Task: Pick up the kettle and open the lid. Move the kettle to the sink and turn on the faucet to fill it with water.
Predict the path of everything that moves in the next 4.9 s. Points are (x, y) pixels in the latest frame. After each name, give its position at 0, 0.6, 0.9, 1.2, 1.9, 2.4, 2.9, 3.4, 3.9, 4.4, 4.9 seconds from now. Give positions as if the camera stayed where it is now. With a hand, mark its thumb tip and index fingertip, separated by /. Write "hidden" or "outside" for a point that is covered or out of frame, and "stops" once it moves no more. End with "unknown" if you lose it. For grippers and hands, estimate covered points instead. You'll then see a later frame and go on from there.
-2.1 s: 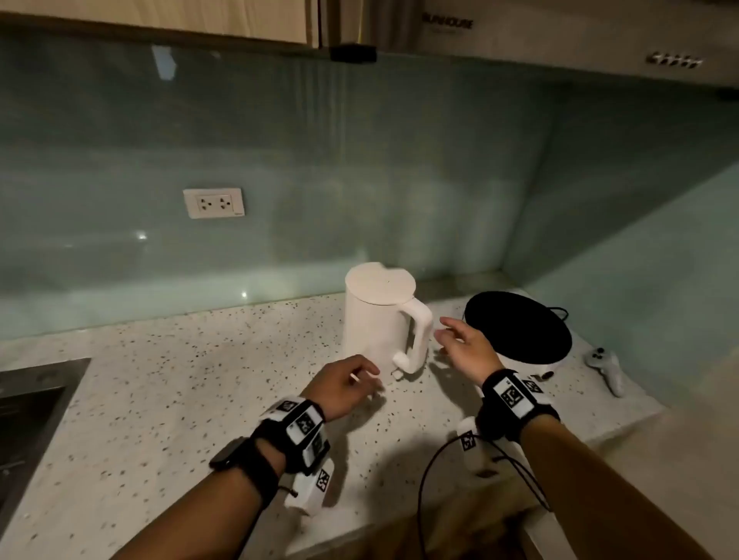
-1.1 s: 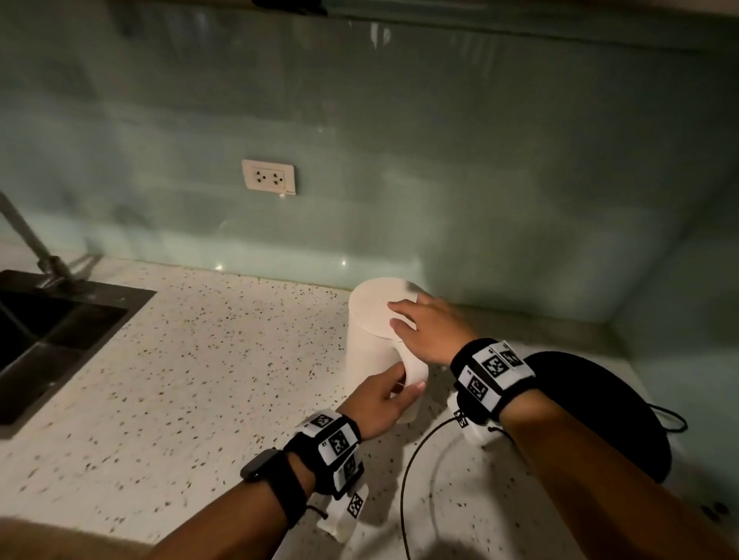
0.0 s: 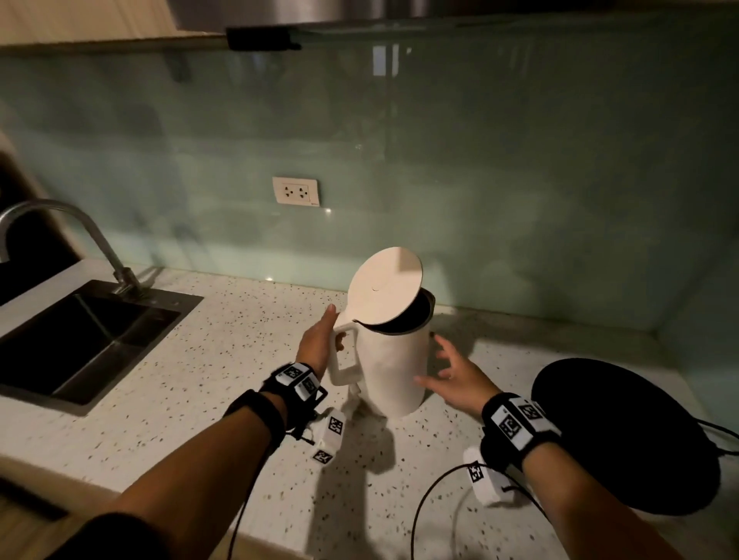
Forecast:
white electric kettle with hinged lid: (391, 352) (344, 324) (206, 365) (53, 399) outside outside outside outside outside outside outside
left hand: (333, 306)/(346, 336) (248, 273)/(261, 298) (97, 334)/(106, 360) outside outside outside outside outside outside outside outside
right hand: (412, 374)/(433, 330) (357, 346)/(379, 281) (247, 384)/(252, 313) (94, 412)/(97, 335) outside outside outside (111, 290)/(119, 283) (113, 295)/(120, 293) (121, 286)/(122, 291) (118, 295)/(125, 289)

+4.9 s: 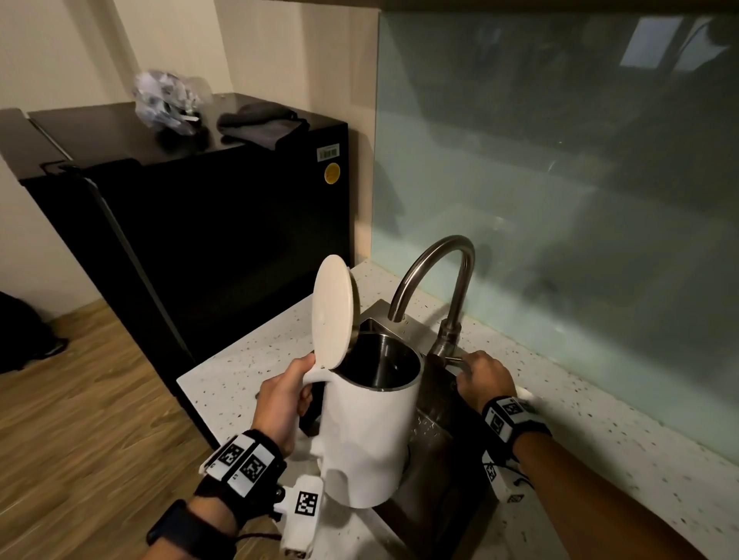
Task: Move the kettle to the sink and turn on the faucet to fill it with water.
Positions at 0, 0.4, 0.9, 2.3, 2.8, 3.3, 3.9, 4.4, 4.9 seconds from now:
left hand: (312, 357)/(315, 381) (313, 354)/(312, 383) (320, 354)/(314, 390) (310, 355)/(309, 390) (307, 356)/(308, 386) (312, 355)/(306, 395) stops
right hand: (461, 374)/(462, 362) (451, 383)/(451, 369) (363, 427)/(402, 373) (350, 422)/(402, 365) stops

